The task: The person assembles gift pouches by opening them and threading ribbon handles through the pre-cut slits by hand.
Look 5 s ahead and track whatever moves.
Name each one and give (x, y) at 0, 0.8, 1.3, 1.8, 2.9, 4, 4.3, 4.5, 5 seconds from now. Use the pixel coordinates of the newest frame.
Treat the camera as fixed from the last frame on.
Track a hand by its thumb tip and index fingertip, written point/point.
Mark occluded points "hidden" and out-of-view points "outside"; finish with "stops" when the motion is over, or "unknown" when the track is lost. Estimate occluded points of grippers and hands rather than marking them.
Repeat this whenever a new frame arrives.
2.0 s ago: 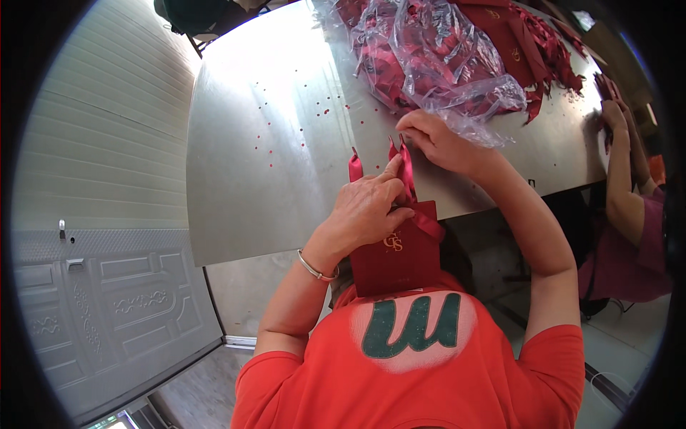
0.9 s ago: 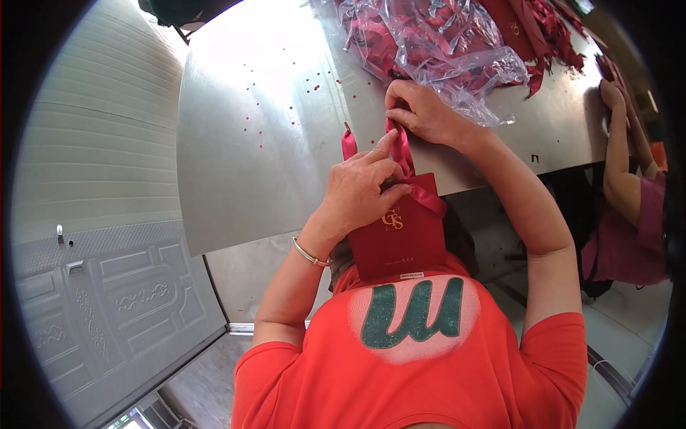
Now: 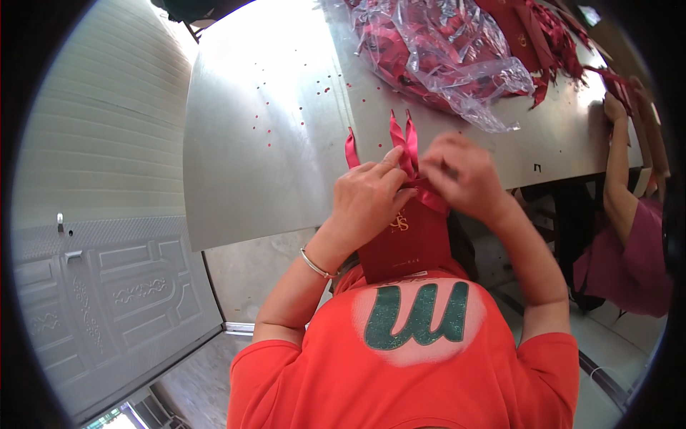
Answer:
red paper gift bag: (404, 236) (401, 227) (397, 223) (397, 224) (406, 217) (399, 219) stops
pink satin ribbon handle: (415, 180) (418, 176) (414, 167) (411, 168) (430, 183) (403, 152) (403, 153) (403, 153) (401, 158)
left hand: (407, 192)/(400, 182) (365, 175)/(351, 181) (360, 146)/(349, 153) (373, 151)/(356, 156) (395, 192)/(382, 167) (357, 185)/(358, 183) (354, 187)/(357, 183) (357, 187)/(361, 182) (360, 199)/(370, 188)
right hand: (425, 167)/(425, 155) (423, 204)/(425, 176) (420, 203)/(417, 170) (421, 205)/(408, 154) (458, 199)/(460, 195) (393, 174)/(389, 173) stops

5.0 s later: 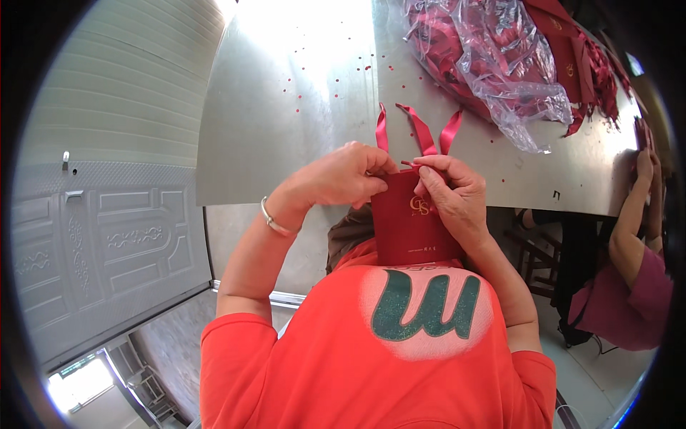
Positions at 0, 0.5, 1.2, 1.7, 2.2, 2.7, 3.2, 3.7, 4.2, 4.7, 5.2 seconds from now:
pink satin ribbon handle: (431, 153) (430, 157) (432, 162) stops
left hand: (381, 184)/(392, 176) (393, 182)/(400, 185) (396, 187)/(407, 184) (401, 196)/(412, 191) (399, 194)/(408, 196) (405, 190)/(413, 187) (402, 186)/(412, 191) (399, 184)/(407, 188) (398, 174)/(405, 184) (406, 189)/(405, 187) (414, 179)/(410, 187)
right hand: (424, 169)/(415, 160) (436, 168)/(423, 155) (424, 182)/(423, 173) (427, 185)/(426, 176) (428, 190)/(430, 186) (431, 192)/(434, 189) (433, 189)/(434, 185) (431, 190)/(433, 186) (434, 188)/(434, 186) (426, 196)/(429, 193) (421, 195)/(421, 192)

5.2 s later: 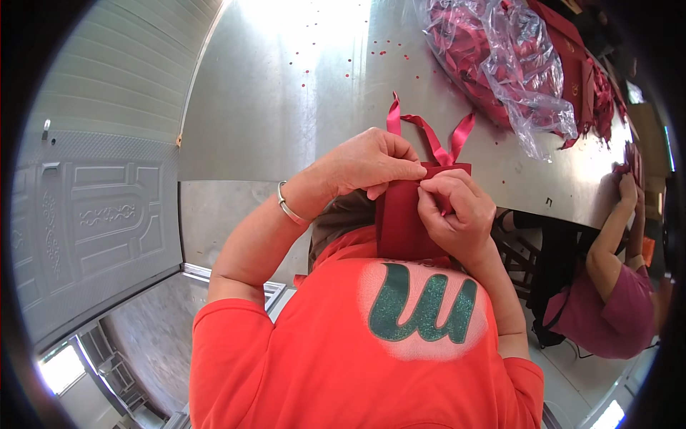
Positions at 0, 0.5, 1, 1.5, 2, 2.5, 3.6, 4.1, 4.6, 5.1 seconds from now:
red paper gift bag: (413, 217) (412, 219) (412, 228) (437, 221) (455, 222) (465, 225) (463, 227) (454, 224) (455, 221) (458, 218)
pink satin ribbon handle: (444, 160) (442, 161) (439, 150) (450, 199) (461, 203) (456, 216) (447, 208) (460, 187) (457, 184) (452, 183)
left hand: (423, 170)/(416, 178) (425, 163)/(420, 179) (426, 167)/(427, 183) (411, 177)/(417, 181) (411, 184)/(416, 161) (440, 201)/(415, 159) (413, 207)/(416, 162) (413, 193)/(422, 168) (410, 175)/(420, 166) (415, 178)/(422, 170)
right hand: (428, 188)/(431, 184) (432, 185)/(434, 186) (429, 183)/(435, 180) (443, 165)/(440, 158) (431, 171)/(417, 162) (411, 177)/(404, 171) (423, 150)/(425, 133) (443, 92)/(449, 88) (426, 155)/(426, 154) (409, 165)/(419, 154)

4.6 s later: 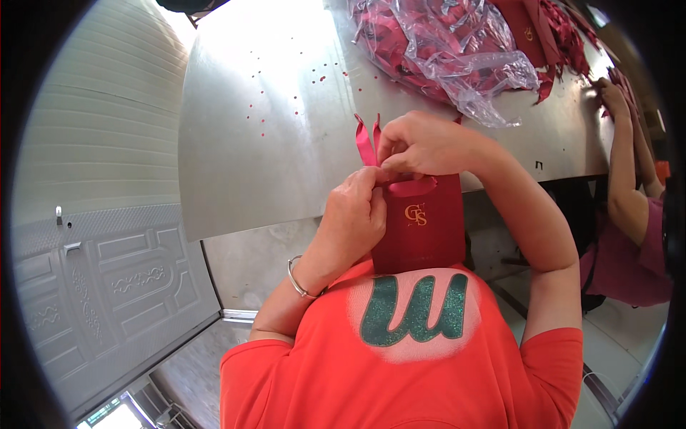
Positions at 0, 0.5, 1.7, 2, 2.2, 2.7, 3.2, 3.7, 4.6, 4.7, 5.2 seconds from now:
red paper gift bag: (418, 224) (418, 223) (415, 219) (414, 217) (413, 213) (354, 191) (266, 48) (249, 57) stops
pink satin ribbon handle: (411, 187) (411, 187) (402, 182) (403, 180) (404, 177) (327, 148) (284, 26) (269, 40) stops
red paper gift bag: hidden hidden hidden hidden hidden hidden hidden (540, 10) (578, 32) (556, 34) (387, 72)
left hand: (377, 188)/(384, 177) (382, 189)/(385, 180) (381, 191)/(382, 176) (379, 192)/(373, 170) (371, 187)/(362, 166) (266, 168)/(240, 154) (289, 172)/(262, 159) (361, 118)/(349, 94) (386, 67)/(376, 50) (383, 62)/(369, 40) (365, 55)/(358, 28)
right hand: (387, 164)/(389, 162) (377, 177)/(385, 163) (360, 141)/(365, 133) (391, 128)/(394, 122) (448, 164)/(454, 155) (372, 134)/(374, 139) (276, 50)/(280, 54) (523, 41)/(521, 37) (579, 41)/(551, 34) (546, 40)/(509, 26) (409, 73)/(396, 85)

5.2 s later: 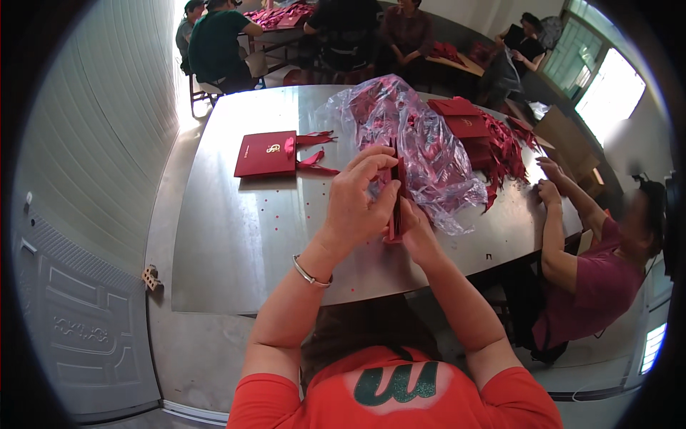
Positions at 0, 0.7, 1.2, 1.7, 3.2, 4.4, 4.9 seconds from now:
red paper gift bag: (394, 193) (374, 200) (384, 271) (375, 277) (357, 271) (365, 278) (381, 287)
left hand: (392, 179)/(393, 160) (361, 180)/(346, 180) (388, 248)/(395, 244) (382, 250)/(386, 248) (362, 240)/(365, 240) (365, 255)/(384, 251) (376, 263)/(393, 257)
right hand: (402, 195)/(387, 204) (382, 225)/(406, 206) (412, 240)/(412, 218) (470, 227)/(468, 224) (393, 216)/(391, 217) (398, 233)/(393, 227) (396, 250)/(396, 242)

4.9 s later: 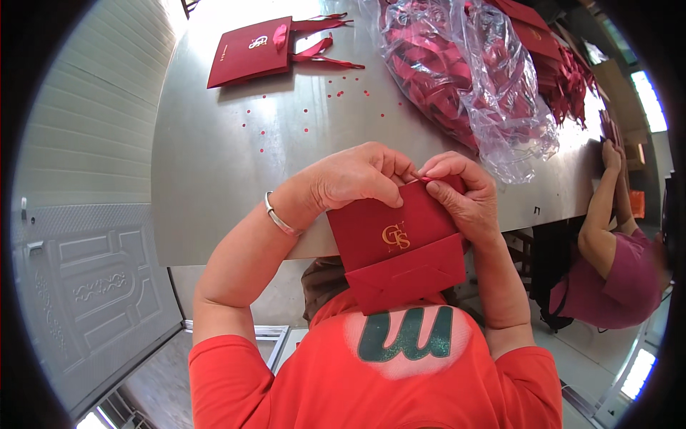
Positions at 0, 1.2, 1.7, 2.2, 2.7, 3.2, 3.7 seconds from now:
red paper gift bag: (399, 242) (407, 254) (409, 254) (408, 258) (406, 251) (398, 249) (396, 248)
pink satin ribbon handle: (450, 184) (454, 200) (458, 192) (449, 195) (480, 214) (458, 213) (456, 212)
left hand: (396, 204)/(421, 195) (414, 223)/(427, 214) (418, 227)/(424, 218) (413, 223)/(423, 213) (421, 208)/(415, 210) (412, 195)/(415, 203) (409, 195)/(413, 201)
right hand: (425, 187)/(428, 176) (434, 202)/(440, 195) (441, 197)/(445, 190) (432, 194)/(435, 186) (465, 204)/(469, 198) (440, 207)/(443, 202) (440, 204)/(442, 197)

